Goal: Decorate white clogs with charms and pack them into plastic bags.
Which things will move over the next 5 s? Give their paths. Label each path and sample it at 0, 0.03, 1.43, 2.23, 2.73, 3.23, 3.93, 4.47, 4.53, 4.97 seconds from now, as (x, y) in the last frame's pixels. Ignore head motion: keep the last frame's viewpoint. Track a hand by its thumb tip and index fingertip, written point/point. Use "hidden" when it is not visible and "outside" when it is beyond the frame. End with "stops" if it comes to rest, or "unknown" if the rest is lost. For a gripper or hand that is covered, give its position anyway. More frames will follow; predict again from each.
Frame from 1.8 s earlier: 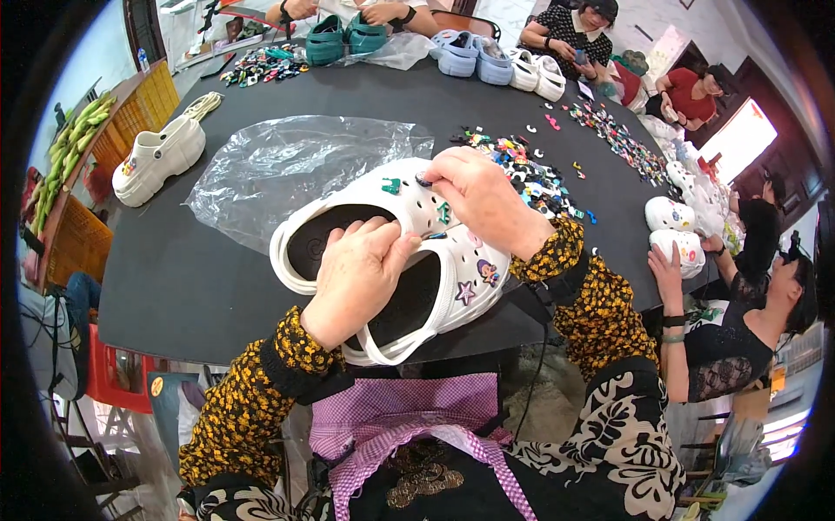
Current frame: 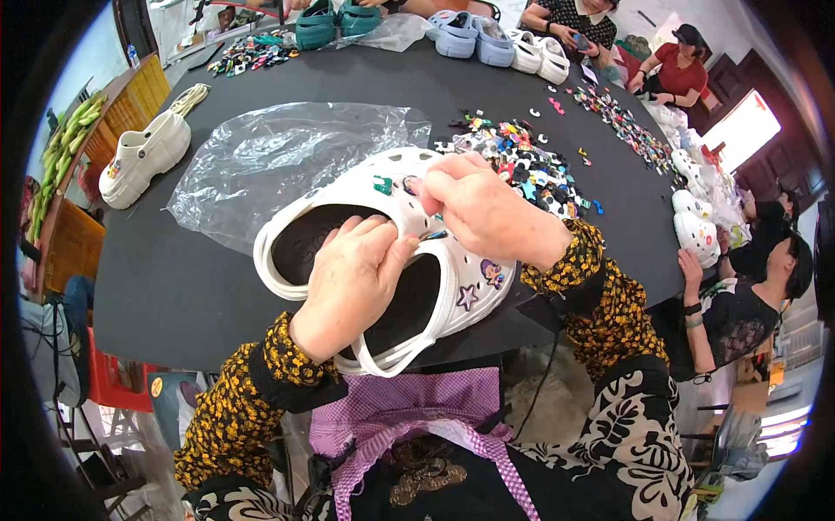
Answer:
white clog with green letter charms: (355, 212) (355, 212) (362, 203) (359, 206) (357, 209) (358, 207) (367, 203) (365, 202) (369, 197) (380, 202)
dark cartoon figure charm: (411, 185) (410, 185) (422, 164) (412, 182) (409, 184) (407, 179) (421, 166) (422, 158) (426, 155) hidden
right hand: (449, 211)/(434, 208) (447, 211)/(434, 207) (457, 173)/(441, 166) (446, 190)/(432, 189) (439, 210)/(427, 204) (439, 198)/(428, 194) (432, 166)/(430, 150) (438, 160)/(429, 153) (439, 160)/(429, 153) (481, 152)/(474, 147)

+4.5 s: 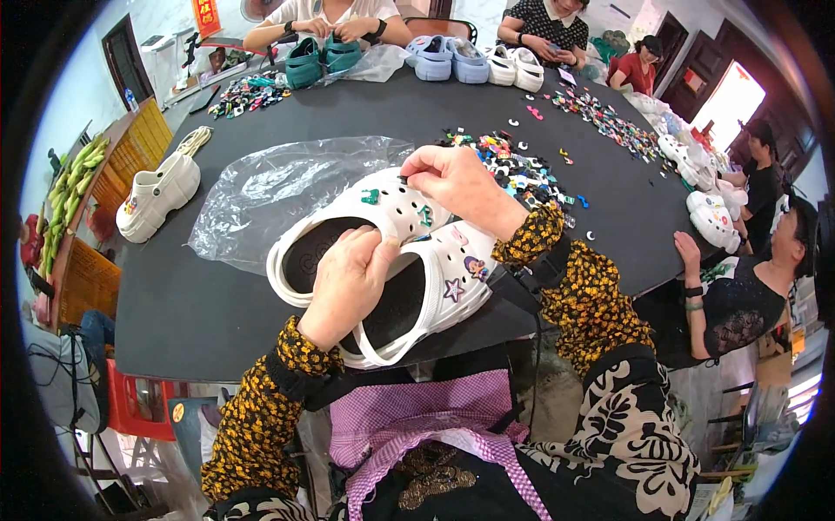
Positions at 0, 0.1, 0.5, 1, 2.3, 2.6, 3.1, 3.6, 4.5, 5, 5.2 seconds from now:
left hand: (394, 242)/(380, 256) (395, 242)/(381, 255) (386, 246)/(374, 261) (383, 243)/(367, 260) (373, 239)/(361, 254) (376, 238)/(359, 256) (377, 239)/(360, 258) (378, 240)/(361, 258) (379, 239)/(366, 256) (381, 244)/(368, 259) (384, 246)/(370, 259)
right hand: (416, 179)/(409, 173) (417, 179)/(408, 174) (456, 166)/(450, 163) (507, 196)/(506, 192) (535, 184)/(528, 176) (533, 187)/(528, 180) (522, 200)/(516, 195) (528, 196)/(523, 193) (530, 203)/(526, 197) (523, 201)/(521, 198) (528, 175)/(519, 173)

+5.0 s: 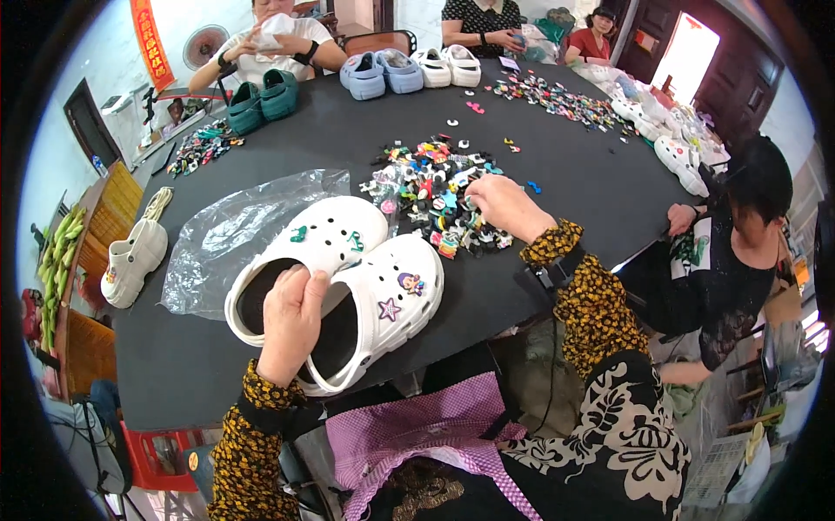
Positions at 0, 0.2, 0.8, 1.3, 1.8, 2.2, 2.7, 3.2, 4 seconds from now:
small light blue charm: hidden (460, 173) (353, 215) hidden hidden hidden (349, 214) (348, 216) (345, 229)
left hand: (322, 274)/(315, 290) (325, 276)/(317, 291) (339, 280)/(328, 293) (334, 282)/(323, 296) (328, 284)/(317, 299) (327, 284)/(322, 296) (337, 276)/(329, 287) stops
right hand: (472, 200)/(471, 197) (465, 172)/(456, 172) (356, 210)/(354, 210) (352, 226)/(356, 221) (343, 225)/(344, 221) (353, 232)/(349, 227) (361, 211)/(354, 207) (359, 216)/(357, 211) (378, 242)/(354, 238)

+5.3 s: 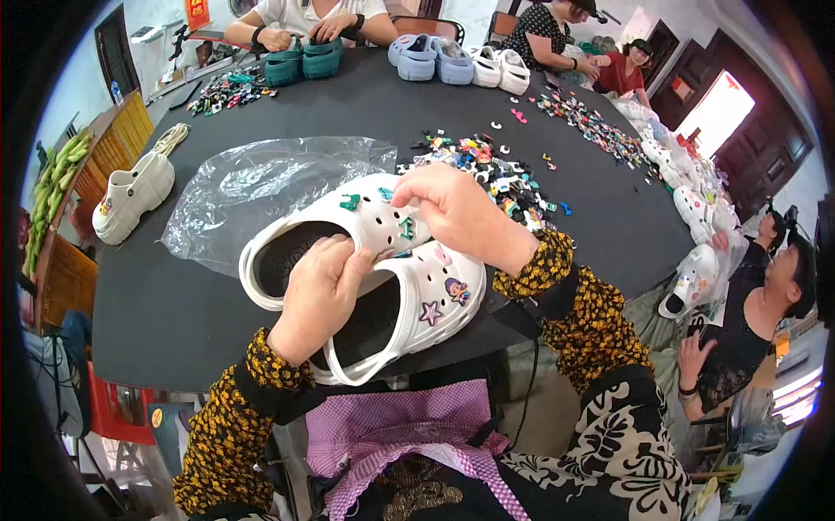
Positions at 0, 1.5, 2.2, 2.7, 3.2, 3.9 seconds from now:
white clog with green letter charms: (331, 229) (330, 234) (348, 229) stops
left hand: (368, 254)/(356, 268) (375, 259)/(361, 272) (358, 257)/(344, 271) (349, 255)/(336, 271) (345, 256)/(331, 273) (343, 258)/(331, 273)
right hand: (426, 205)/(403, 201) (419, 236)/(404, 235) unknown

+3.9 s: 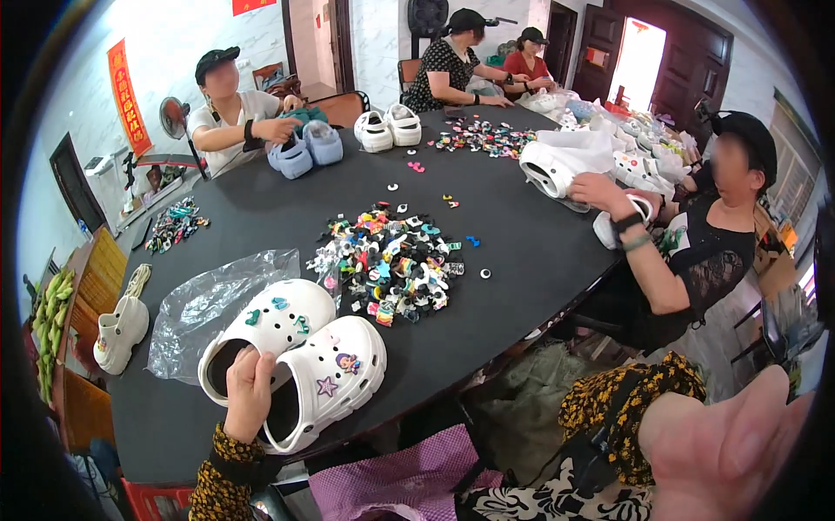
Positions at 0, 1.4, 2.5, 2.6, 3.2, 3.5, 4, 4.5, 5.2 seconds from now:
white clog with green letter charms: (265, 332) (269, 330) (260, 334) (259, 333) (283, 332) (337, 299) (335, 292) (272, 302) (280, 299)
white clog with star and mermaid charms: (322, 384) (322, 384) (323, 402) (324, 400) (362, 386) (399, 353) (388, 346) (325, 355) (325, 346)
clear plastic bag: (211, 305) (211, 305) (211, 305) (211, 305) (211, 305) (234, 326) (168, 312) (126, 302) (232, 316)
small light blue charm: (279, 303) (279, 303) (279, 303) (279, 303) (307, 277) (374, 253) (370, 249) hidden hidden
left hand: (267, 356)/(266, 369) (274, 350)/(272, 363) (279, 377)/(276, 366) (278, 378)/(275, 366) (162, 368)/(160, 374) (169, 359)/(174, 364) (102, 352)/(101, 339) unknown
right hand: (635, 304)/(629, 294) (670, 381)/(643, 337) (280, 364)/(266, 352) (282, 361)/(270, 350) (336, 328)/(325, 324) (386, 300)/(380, 295) (373, 296)/(368, 290) (298, 314)/(277, 296) (345, 250)/(326, 216)

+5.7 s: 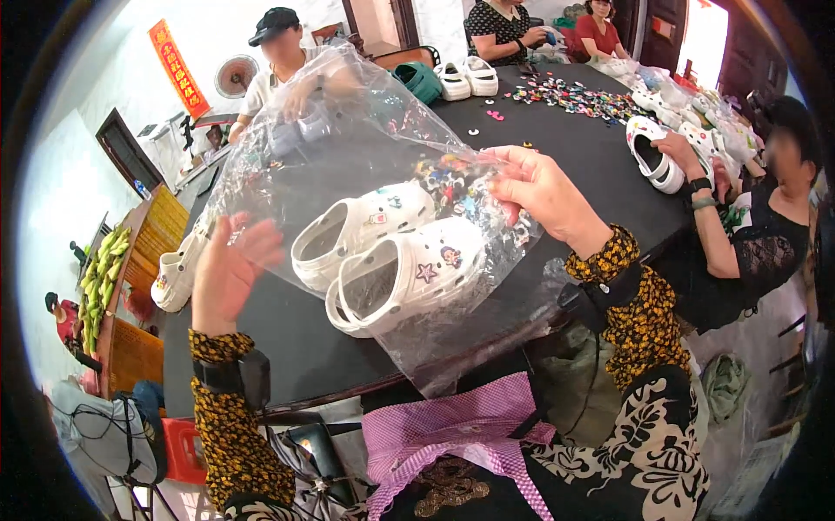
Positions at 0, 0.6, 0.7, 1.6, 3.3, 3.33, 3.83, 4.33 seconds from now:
clear plastic bag: (385, 221) (362, 241) (365, 254) (428, 331) (503, 275) (504, 267) (671, 253) (635, 321)
left hand: (221, 220)/(246, 215) (298, 301)/(309, 284) (295, 301)/(305, 283) (318, 322)/(329, 295) (349, 326)/(374, 338) (350, 324)/(376, 333) (396, 348)/(405, 345) (398, 342)/(401, 334)
right hand: (491, 186)/(474, 163) (507, 219)/(478, 190) (526, 205)/(492, 179) (498, 236)/(496, 233) (555, 299)/(554, 293) (557, 300)/(557, 299) (657, 334)/(660, 329) (615, 384)/(613, 382)

